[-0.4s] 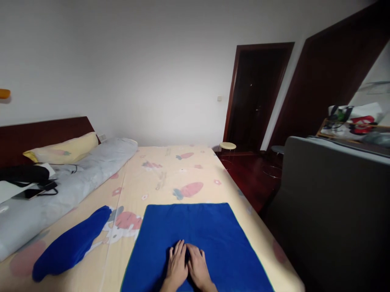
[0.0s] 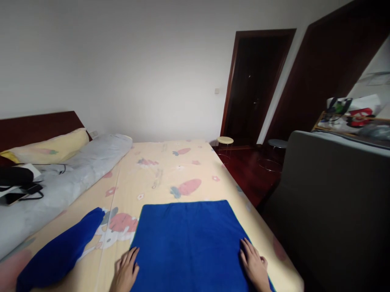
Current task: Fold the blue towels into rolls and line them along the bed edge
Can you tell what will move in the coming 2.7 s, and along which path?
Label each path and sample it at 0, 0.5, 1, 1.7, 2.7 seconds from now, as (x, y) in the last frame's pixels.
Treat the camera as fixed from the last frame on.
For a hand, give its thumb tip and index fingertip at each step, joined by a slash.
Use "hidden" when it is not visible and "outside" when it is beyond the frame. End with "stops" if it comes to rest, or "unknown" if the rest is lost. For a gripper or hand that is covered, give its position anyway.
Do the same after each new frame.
left hand: (135, 262)/(140, 248) (179, 249)/(185, 232) (144, 240)/(148, 229) (157, 213)/(154, 206) (164, 211)/(161, 204)
right hand: (240, 250)/(238, 239) (191, 248)/(185, 234) (225, 233)/(224, 223) (216, 211)/(218, 203) (214, 210)/(216, 202)

